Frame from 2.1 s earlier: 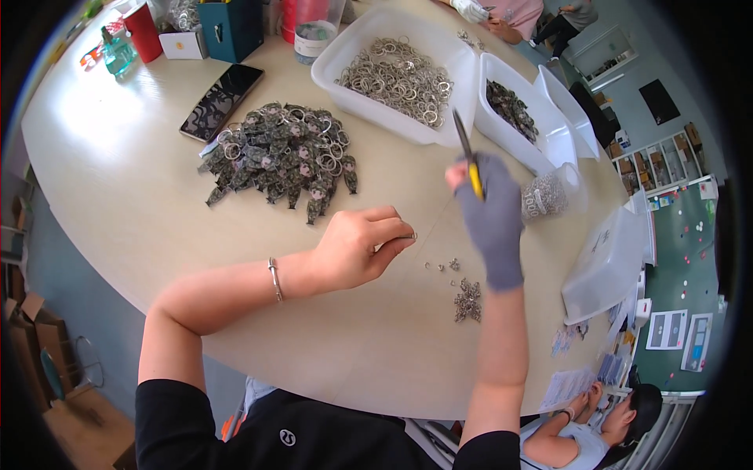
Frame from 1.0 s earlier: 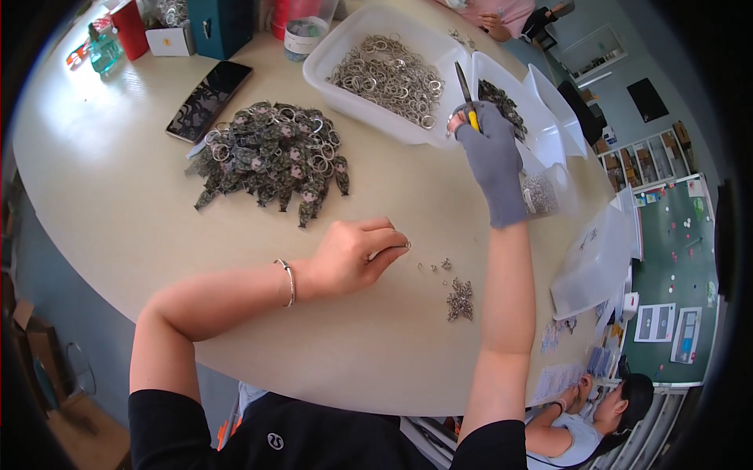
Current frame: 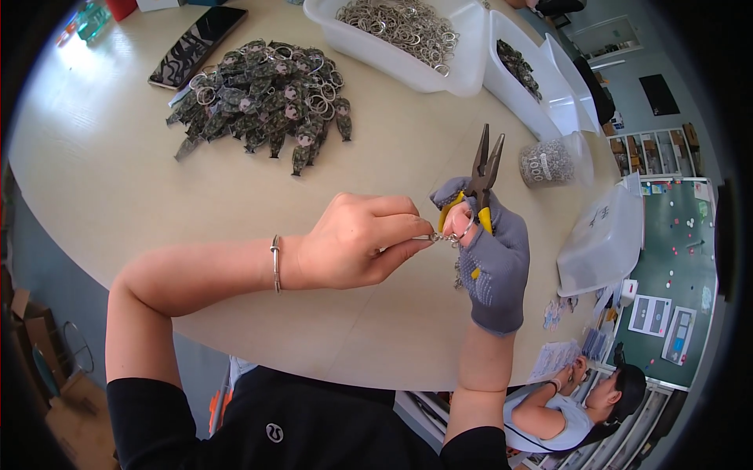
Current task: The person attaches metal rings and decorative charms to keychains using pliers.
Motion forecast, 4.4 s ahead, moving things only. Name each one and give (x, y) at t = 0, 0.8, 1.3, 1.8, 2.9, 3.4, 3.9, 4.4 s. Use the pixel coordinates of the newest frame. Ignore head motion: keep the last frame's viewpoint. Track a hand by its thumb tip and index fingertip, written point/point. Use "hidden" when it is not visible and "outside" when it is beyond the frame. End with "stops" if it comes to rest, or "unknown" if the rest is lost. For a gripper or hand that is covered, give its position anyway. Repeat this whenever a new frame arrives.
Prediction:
yellow-handled pliers: (481, 183) (490, 215) (451, 280) (438, 283) (432, 291) (431, 292) (432, 301) (443, 311)
camouflage soldier charm: (416, 239) (421, 249) (420, 251) (413, 255) hidden hidden hidden (421, 310)
metal key ring with chain: (459, 228) (463, 249) (429, 250) (420, 254) hidden hidden (427, 276) (431, 312)
left hand: (419, 244)/(424, 236) (412, 253)/(430, 241) (402, 244)/(427, 235) (398, 243)/(427, 236) (376, 235)/(419, 239) (382, 238)/(417, 240) (392, 258)/(427, 260) (411, 283)/(433, 292)
right hand: (458, 219)/(450, 218) (461, 243)/(454, 247) (428, 297)/(446, 294) (417, 296)/(442, 303) (413, 296)/(435, 303) (413, 296)/(437, 306) (418, 305)/(438, 311) (431, 307)/(450, 307)

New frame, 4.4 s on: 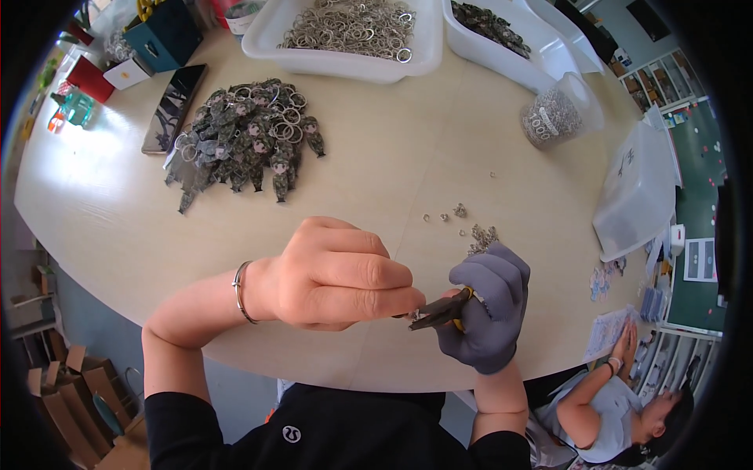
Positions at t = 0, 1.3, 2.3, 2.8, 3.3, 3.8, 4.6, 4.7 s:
yellow-handled pliers: (447, 309) (473, 259) (515, 156) (511, 153) (491, 160) (486, 160) (509, 153) (507, 154)
left hand: (390, 288)/(411, 295) (204, 90)/(188, 70) (327, 108)/(331, 93) (435, 155)/(432, 147) (483, 30)/(484, 27) (474, 51)/(477, 37) (383, 180)/(380, 168) (383, 183)/(380, 170)
right hand: (432, 307)/(457, 303) (447, 270)/(464, 266) (497, 173)/(507, 176) (496, 167)/(502, 167) (479, 178)/(487, 180) (475, 175)/(487, 176) (488, 167)/(495, 172) (487, 169)/(493, 174)

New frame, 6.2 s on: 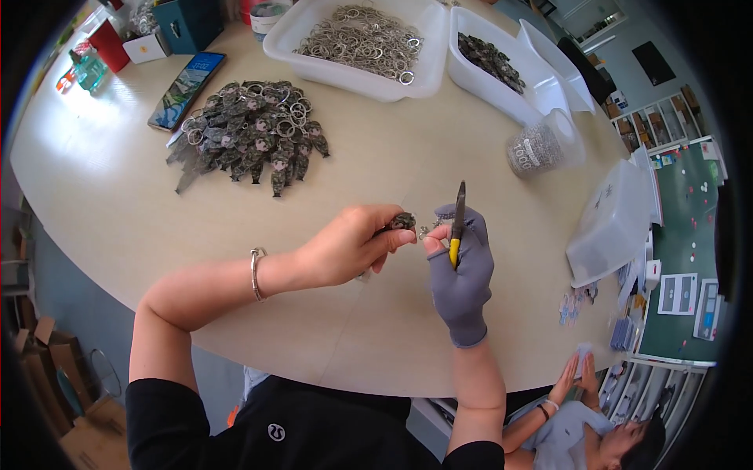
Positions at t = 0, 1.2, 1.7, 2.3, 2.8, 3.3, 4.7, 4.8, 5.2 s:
yellow-handled pliers: (458, 227) (442, 224) (481, 143) (512, 203) (510, 206) (505, 206) (455, 195) (462, 197) (455, 203)
camouflage soldier charm: (399, 222) hidden hidden (355, 38) hidden hidden (366, 216) (377, 231) hidden
bunch of metal key rings: hidden hidden hidden hidden hidden (406, 67) (365, 180) stops
small metal jump ring: (422, 233) (404, 231) hidden hidden hidden hidden (401, 221) (406, 233) hidden
left hand: (410, 239)/(397, 247) (387, 248)/(389, 242) (406, 54)/(399, 57) (376, 28)/(374, 34) (344, 54)/(339, 47) (423, 58)/(419, 60) (390, 237)/(396, 222) (393, 246)/(401, 234) (386, 258)/(398, 246)
right hand: (426, 239)/(432, 233) (407, 242)/(412, 244) (444, 149)/(447, 150) (483, 211)/(483, 209) (481, 212)/(480, 211) (476, 210)/(479, 209) (421, 215)/(417, 209) (435, 218)/(426, 215) (431, 228)/(420, 227)

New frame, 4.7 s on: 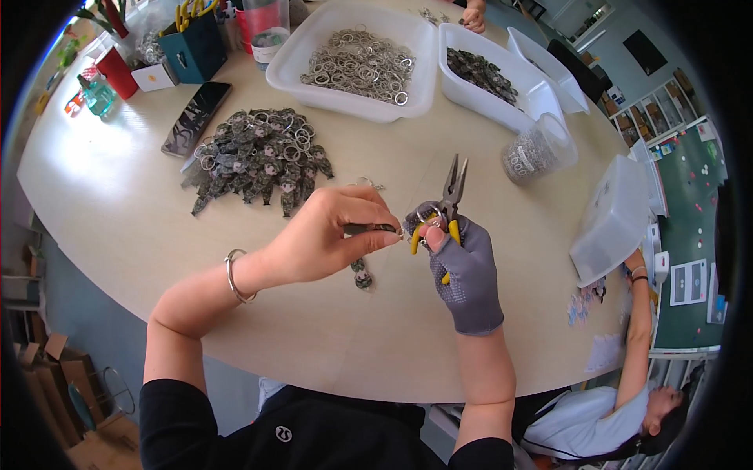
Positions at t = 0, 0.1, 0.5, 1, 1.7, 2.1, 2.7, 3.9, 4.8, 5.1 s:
yellow-handled pliers: (449, 206) (455, 207) (447, 212) (454, 221) (427, 308) (426, 316) (423, 315) (422, 222) (414, 243) (413, 242)
camouflage soldier charm: (368, 229) (378, 243) hidden hidden hidden (340, 271) (335, 281) hidden hidden hidden
camouflage soldier charm: (361, 274) (361, 274) (361, 274) (361, 274) (361, 274) (361, 274) (361, 274) (370, 272) (376, 258) (372, 259)
metal key ring with chain: (431, 223) (434, 222) (427, 230) (430, 239) (391, 301) (396, 300) hidden hidden hidden hidden
left hand: (391, 247)/(396, 234) (394, 256)/(400, 244) (388, 267)/(397, 255) (376, 265)/(396, 250) (370, 273)/(392, 266) (369, 275)/(392, 273) (354, 278)/(382, 279) (359, 279)/(368, 262) (386, 272)/(374, 259) (386, 272)/(373, 261)
right hand: (419, 226)/(416, 221) (431, 227)/(423, 226) (426, 236)/(418, 237) (426, 247)/(420, 242) (399, 329)/(432, 319) (402, 325)/(430, 324) (406, 317)/(431, 322) (413, 240)/(422, 239) (401, 266)/(404, 263) (400, 267)/(400, 263)

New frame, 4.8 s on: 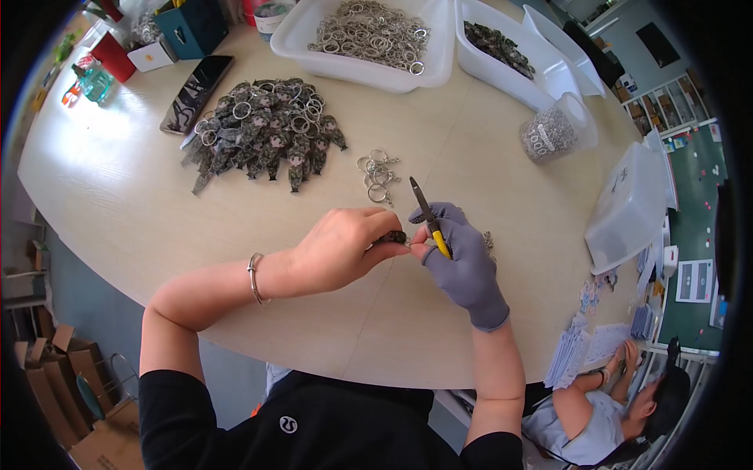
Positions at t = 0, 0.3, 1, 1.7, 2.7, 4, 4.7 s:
yellow-handled pliers: (431, 221) (430, 220) (430, 221) (398, 168) (419, 181) (425, 279) (419, 286)
camouflage soldier charm: (391, 237) (387, 239) (376, 219) (365, 198) (386, 235) hidden hidden
metal key ring with chain: hidden hidden (378, 193) (389, 190) (406, 217) (377, 261) (380, 266)
left hand: (401, 252)/(388, 238) (402, 252)/(387, 240) (394, 250)/(391, 245) (369, 204)/(370, 196) (381, 239)/(387, 226) (344, 236)/(380, 238) (342, 244)/(374, 244)
right hand: (417, 246)/(420, 242) (415, 246)/(416, 242) (413, 247)/(418, 243) (389, 193)/(401, 191) (402, 202)/(399, 207) (404, 297)/(435, 292) (400, 291)/(431, 296)

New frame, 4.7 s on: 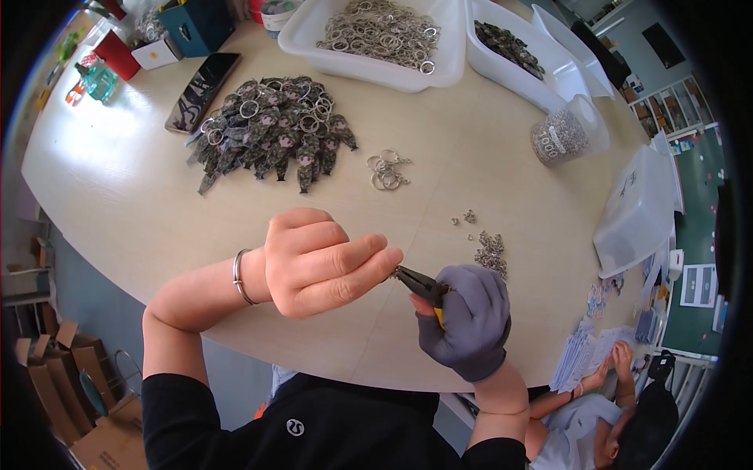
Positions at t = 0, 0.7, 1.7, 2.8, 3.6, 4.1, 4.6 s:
yellow-handled pliers: (431, 291) (475, 249) (531, 251) (475, 219) (473, 232) (471, 229) (452, 231)
camouflage soldier charm: hidden hidden hidden (407, 201) (418, 221) (423, 246) (420, 258)
camouflage soldier charm: hidden hidden hidden (380, 238) (398, 262) stops
left hand: (353, 248)/(388, 250) (311, 152)/(318, 138) (485, 68)/(485, 67) (407, 217)/(402, 211) (401, 227)/(426, 213) (422, 259)/(420, 248) (425, 275)/(413, 259)
right hand: (411, 296)/(442, 301) (453, 265)/(471, 266) (513, 246)/(521, 246) (465, 238)/(476, 235) (450, 254)/(456, 255) (444, 251)/(449, 251) (439, 259)/(445, 259)

